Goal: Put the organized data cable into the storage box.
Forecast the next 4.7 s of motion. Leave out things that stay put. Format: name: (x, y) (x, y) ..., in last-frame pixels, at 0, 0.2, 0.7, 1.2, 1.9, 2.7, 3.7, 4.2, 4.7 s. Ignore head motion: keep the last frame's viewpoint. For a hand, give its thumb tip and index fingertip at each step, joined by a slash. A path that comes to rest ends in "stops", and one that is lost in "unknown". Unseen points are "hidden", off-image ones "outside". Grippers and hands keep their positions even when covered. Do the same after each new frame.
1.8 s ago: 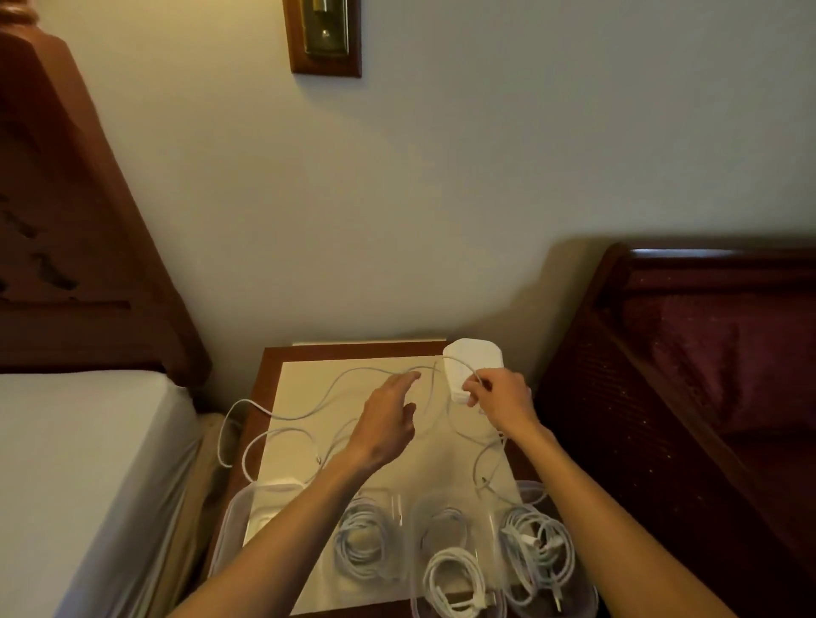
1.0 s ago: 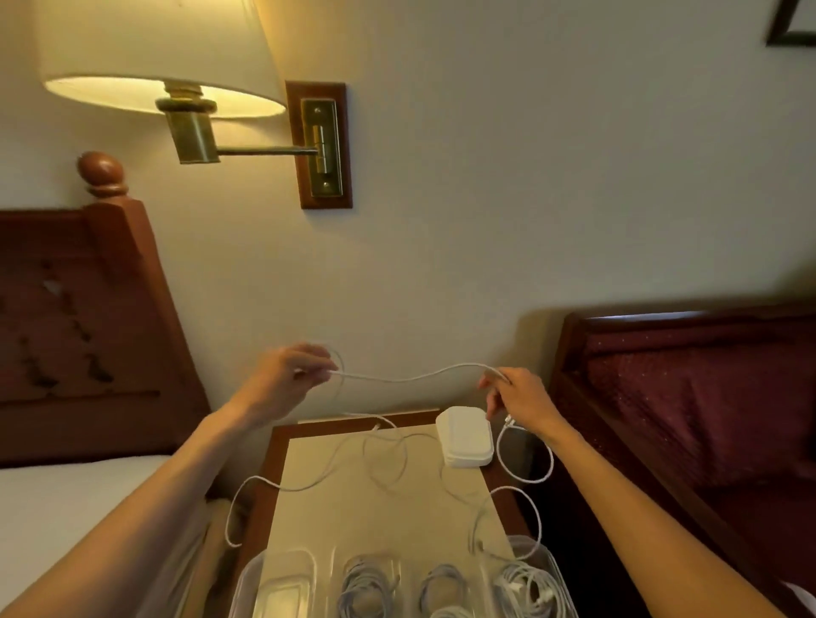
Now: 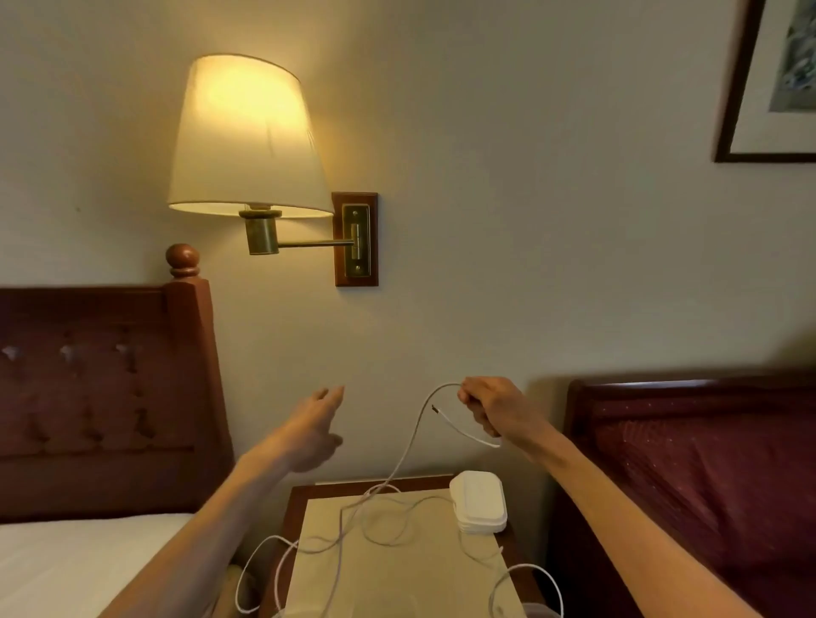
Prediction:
light grey USB cable: (402, 459) (387, 461) (424, 367) (376, 438) (339, 384) (356, 365) (352, 380) (348, 407) (354, 338)
left hand: (338, 434)/(341, 382) (419, 388)/(428, 358) (391, 355)/(390, 329) (404, 358)/(401, 380) (319, 349)/(325, 304) (341, 334)/(347, 310) (346, 314)/(354, 323) (291, 359)/(299, 324) (305, 324)/(312, 340)
right hand: (466, 376)/(465, 406) (436, 360)/(436, 395) (484, 352)/(474, 362) (431, 369)/(428, 345) (380, 332)/(381, 348) (374, 313)/(373, 319) (385, 313)/(379, 323) (434, 334)/(426, 357) (436, 359)/(434, 391)

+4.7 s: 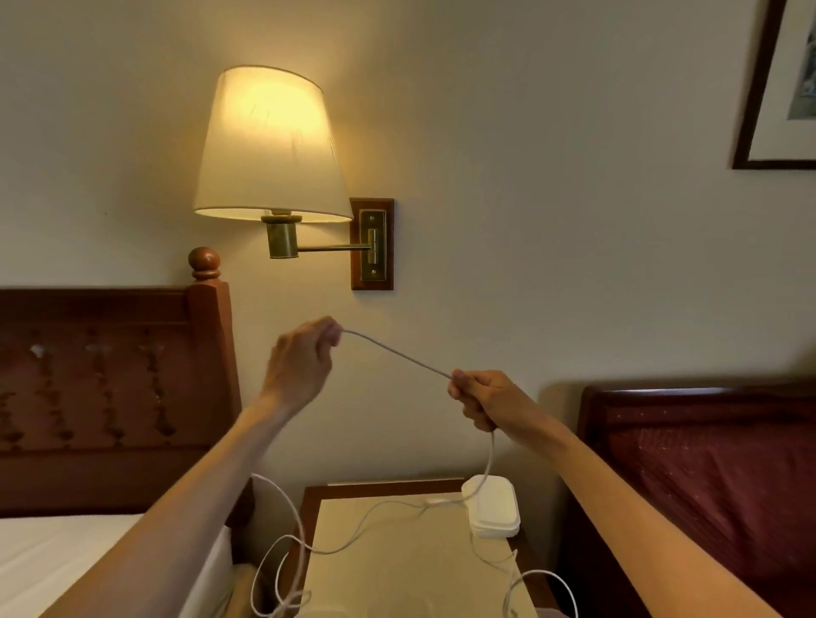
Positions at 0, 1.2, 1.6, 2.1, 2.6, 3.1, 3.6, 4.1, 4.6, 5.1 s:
light grey USB cable: (376, 344) (417, 332) (392, 345) (403, 353) (450, 329) (430, 362) (407, 335) (416, 294) (483, 268) (453, 319)
left hand: (327, 330)/(335, 345) (412, 320)/(388, 345) (398, 310)/(409, 319) (406, 313)/(412, 337) (356, 396)/(352, 416) (425, 374)/(417, 382) (415, 294)/(430, 307) (414, 251)/(427, 276) (407, 371)/(398, 400) (461, 279)/(447, 301)
right hand: (456, 366)/(454, 398) (405, 302)/(388, 331) (426, 312)/(410, 334) (444, 318)/(434, 334) (488, 304)/(492, 313) (422, 328)/(403, 360) (429, 288)/(428, 317) (457, 254)/(462, 264) (516, 221)/(511, 239) (454, 269)/(443, 315)

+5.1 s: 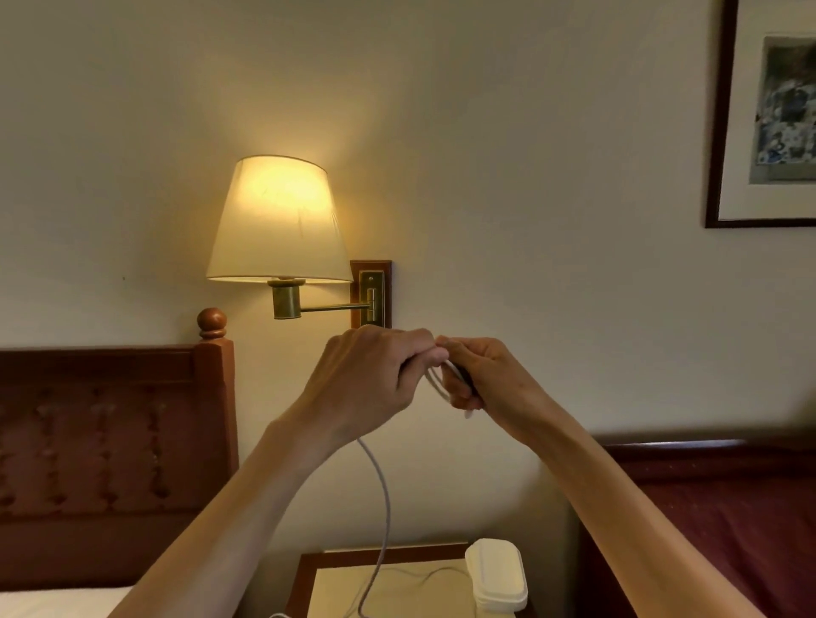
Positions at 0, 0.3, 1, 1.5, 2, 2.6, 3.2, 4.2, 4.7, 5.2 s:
light grey USB cable: (441, 382) (428, 397) (465, 372) (445, 411) (430, 434) (463, 384) (423, 433) (411, 439) (406, 436) (403, 434)
left hand: (446, 347)/(434, 366) (438, 346)/(413, 364) (400, 441)/(388, 460) (455, 409)/(437, 405) (424, 389)/(400, 401) (373, 461)/(366, 486) (416, 395)/(431, 403) (398, 398)/(395, 443) (383, 398)/(376, 431) (377, 393)/(371, 417)
right hand: (442, 335)/(433, 378) (449, 349)/(445, 376) (493, 340)/(490, 354) (444, 363)/(433, 402) (443, 383)/(439, 419) (488, 343)/(477, 367) (435, 384)/(430, 424) (449, 400)/(441, 419) (426, 417)/(433, 416) (425, 459)/(428, 423)

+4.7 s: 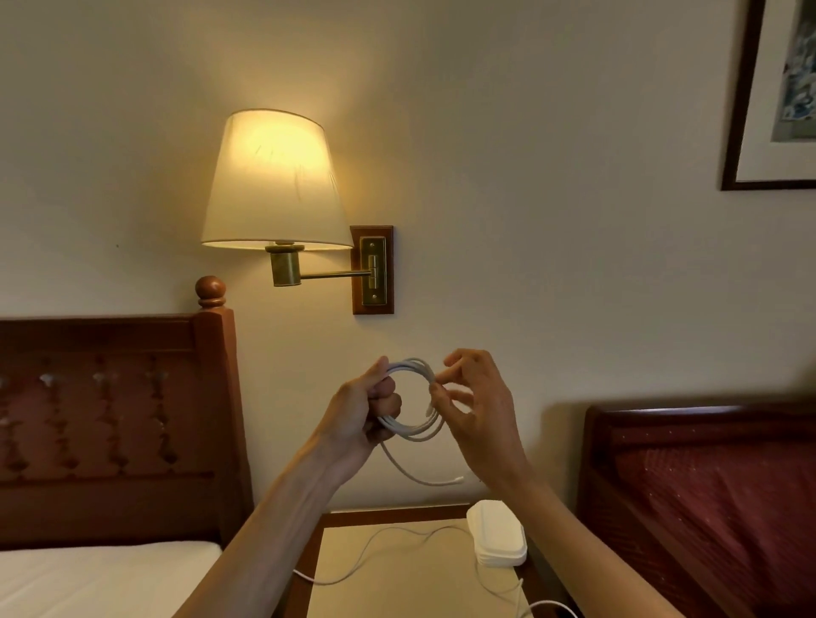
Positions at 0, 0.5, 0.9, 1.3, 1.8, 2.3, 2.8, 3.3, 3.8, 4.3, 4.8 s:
light grey USB cable: (411, 400) (406, 398) (424, 407) (463, 385) (456, 388) (437, 424) (432, 425) (432, 419) (430, 414) (434, 430) (422, 451)
left hand: (387, 363)/(379, 395) (380, 357)/(375, 381) (402, 361)/(389, 401) (365, 397)/(377, 419) (339, 432)/(348, 442) (416, 418)/(425, 420) (408, 391)/(421, 381) (439, 421)/(443, 399) (418, 412)/(410, 397) (418, 416)/(409, 416) (386, 437)/(391, 446)
right hand: (430, 382)/(438, 380) (429, 423)/(433, 387) (449, 377)/(436, 405) (490, 354)/(485, 367) (478, 356)/(468, 373) (433, 398)/(428, 421) (436, 372)/(433, 415) (451, 368)/(444, 401) (452, 362)/(439, 388) (437, 381)/(444, 406) (441, 399)/(422, 434)

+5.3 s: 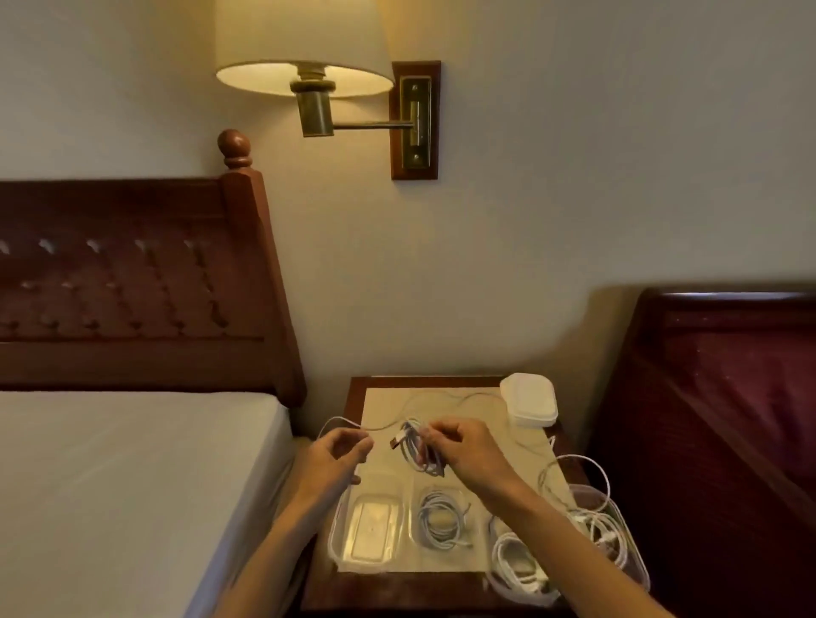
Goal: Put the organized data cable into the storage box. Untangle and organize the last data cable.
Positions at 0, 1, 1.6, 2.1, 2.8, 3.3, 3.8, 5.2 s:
light grey USB cable: (418, 447) (352, 510) (370, 506) (370, 506) (370, 506) hidden hidden hidden
white data cable: (440, 394) (440, 394) (440, 394) (436, 395) (423, 275) (399, 289) (393, 243) (429, 265)
left hand: (373, 440)/(371, 437) (337, 523)/(352, 524) (338, 522)/(349, 538) (391, 423)/(391, 404) (402, 259)/(408, 254) (404, 289)/(405, 238) (371, 221)/(374, 239) (438, 172)/(427, 213)
right hand: (424, 426)/(414, 447) (362, 539)/(363, 531) (509, 461)/(560, 442) (499, 375)/(488, 393) (496, 303)/(497, 325) (458, 269)/(451, 301) (484, 264)/(483, 297) (455, 226)/(434, 252)

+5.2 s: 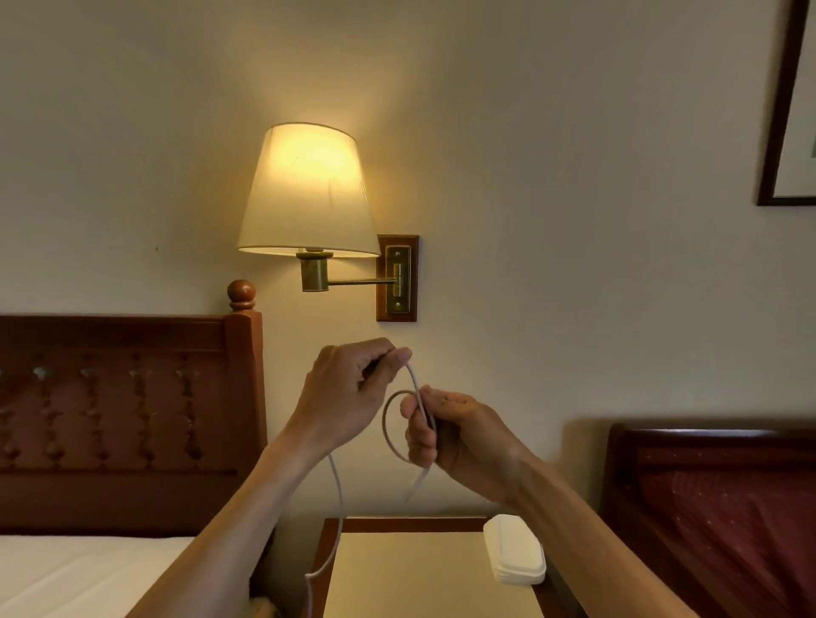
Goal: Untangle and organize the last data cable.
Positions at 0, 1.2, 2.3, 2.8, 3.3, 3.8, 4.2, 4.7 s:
white data cable: (405, 408) (418, 424) (433, 426) (500, 347) (461, 410) (468, 395) (468, 419) (450, 446)
left hand: (407, 351)/(397, 383) (418, 368)/(407, 396) (431, 381)/(403, 401) (385, 430)/(382, 459) (458, 394)/(435, 401) (377, 408)/(376, 430) (468, 511)/(434, 537) (441, 399)/(438, 418)
right hand: (422, 390)/(402, 417) (441, 388)/(422, 421) (447, 371)/(438, 408) (532, 310)/(537, 321) (458, 372)/(451, 417) (497, 354)/(501, 368) (471, 379)/(457, 412) (457, 394)/(448, 433)

